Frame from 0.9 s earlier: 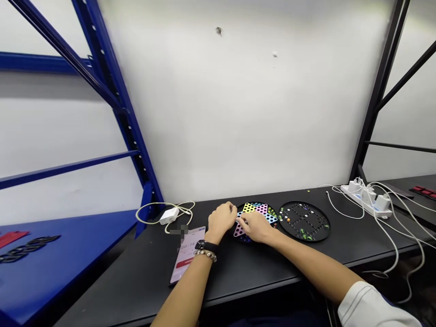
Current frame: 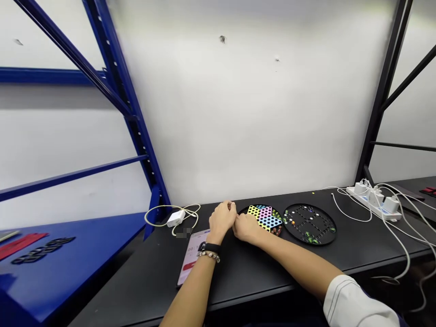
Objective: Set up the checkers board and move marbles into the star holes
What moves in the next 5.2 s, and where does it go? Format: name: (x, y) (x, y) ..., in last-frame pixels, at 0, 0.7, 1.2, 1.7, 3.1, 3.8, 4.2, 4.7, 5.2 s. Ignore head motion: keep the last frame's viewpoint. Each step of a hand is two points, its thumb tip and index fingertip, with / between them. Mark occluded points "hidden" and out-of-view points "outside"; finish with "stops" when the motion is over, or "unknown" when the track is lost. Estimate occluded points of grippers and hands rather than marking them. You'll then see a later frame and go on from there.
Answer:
left hand: (232, 204)/(234, 208) (238, 205)/(238, 207) (237, 219)/(240, 216) (233, 219)/(239, 216) (237, 218)/(239, 217) stops
right hand: (234, 224)/(235, 221) (234, 233)/(230, 225) (324, 225)/(320, 224) (317, 218)/(315, 217) (286, 206)/(290, 211) unknown

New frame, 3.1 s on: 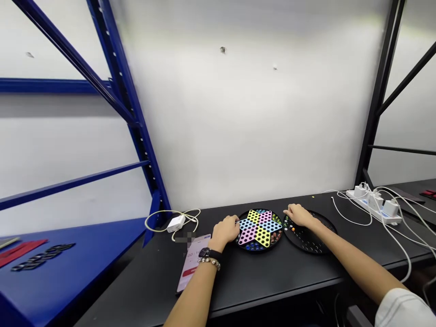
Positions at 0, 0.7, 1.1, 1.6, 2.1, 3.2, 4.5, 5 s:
left hand: (237, 222)/(239, 222) (237, 221)/(239, 222) (238, 220)/(239, 222) (238, 219)/(238, 222) (238, 219)/(239, 222) (232, 216)/(236, 215) (202, 217)/(198, 212) (205, 220)/(208, 221)

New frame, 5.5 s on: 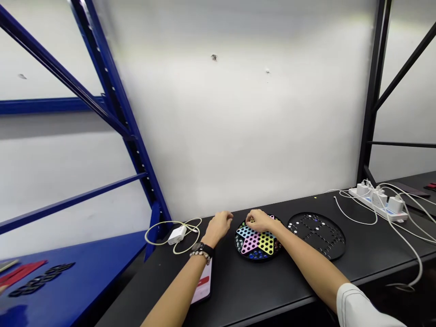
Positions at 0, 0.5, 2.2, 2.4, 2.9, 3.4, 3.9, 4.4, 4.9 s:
round black lid with printed game face: (315, 236) (315, 236) (264, 235) (266, 230) (267, 235) (268, 236) (268, 236) (270, 231) (301, 197)
left hand: (230, 219)/(232, 218) (238, 222)/(241, 217) (231, 206)/(246, 209) (236, 206)/(245, 210) (253, 228)/(249, 220) (261, 230)/(254, 219) (257, 228)/(250, 218) (242, 211)/(243, 205) (252, 222)/(252, 214)
right hand: (249, 224)/(246, 225) (248, 222)/(245, 221) (273, 202)/(277, 210) (274, 202)/(278, 207) (265, 220)/(266, 213) (265, 224)/(267, 213) (266, 223)/(268, 216) (275, 204)/(277, 206) (294, 197)/(293, 195)

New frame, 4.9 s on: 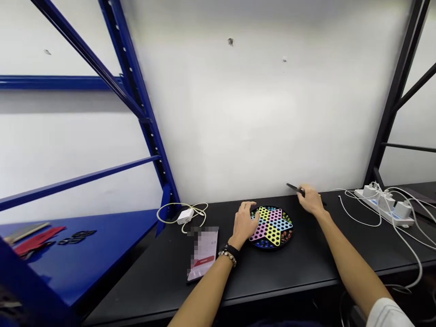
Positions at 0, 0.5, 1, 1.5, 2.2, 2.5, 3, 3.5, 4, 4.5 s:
round black lid with printed game face: (305, 193) (306, 206) stops
left hand: (256, 212)/(256, 205) (257, 213)/(258, 205) (258, 213)/(258, 206) (257, 214)/(259, 207) (258, 214)/(260, 208) (258, 214)/(260, 209) (258, 215)/(260, 209) (259, 218)/(260, 212) (261, 222)/(262, 214) (258, 224)/(263, 214)
right hand: (298, 193)/(297, 191) (285, 211)/(285, 212) (279, 213)/(283, 215) (283, 213)/(286, 221) (297, 199)/(298, 210) (288, 204)/(292, 208) (278, 212)/(286, 223) (295, 196)/(299, 209) (276, 213)/(275, 210) (276, 210)/(283, 218)

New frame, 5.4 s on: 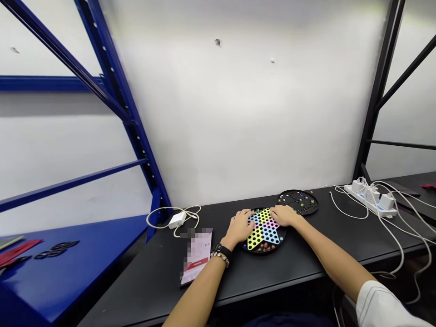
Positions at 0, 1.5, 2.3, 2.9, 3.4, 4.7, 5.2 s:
left hand: (252, 220)/(256, 214) (258, 222)/(255, 215) (260, 225)/(255, 213) (255, 220)/(254, 214) stops
right hand: (270, 211)/(272, 216) (286, 196)/(288, 201) (264, 218)/(264, 211) (271, 210)/(269, 211) (268, 213)/(270, 214) (271, 209)/(270, 209) (272, 211)/(271, 214)

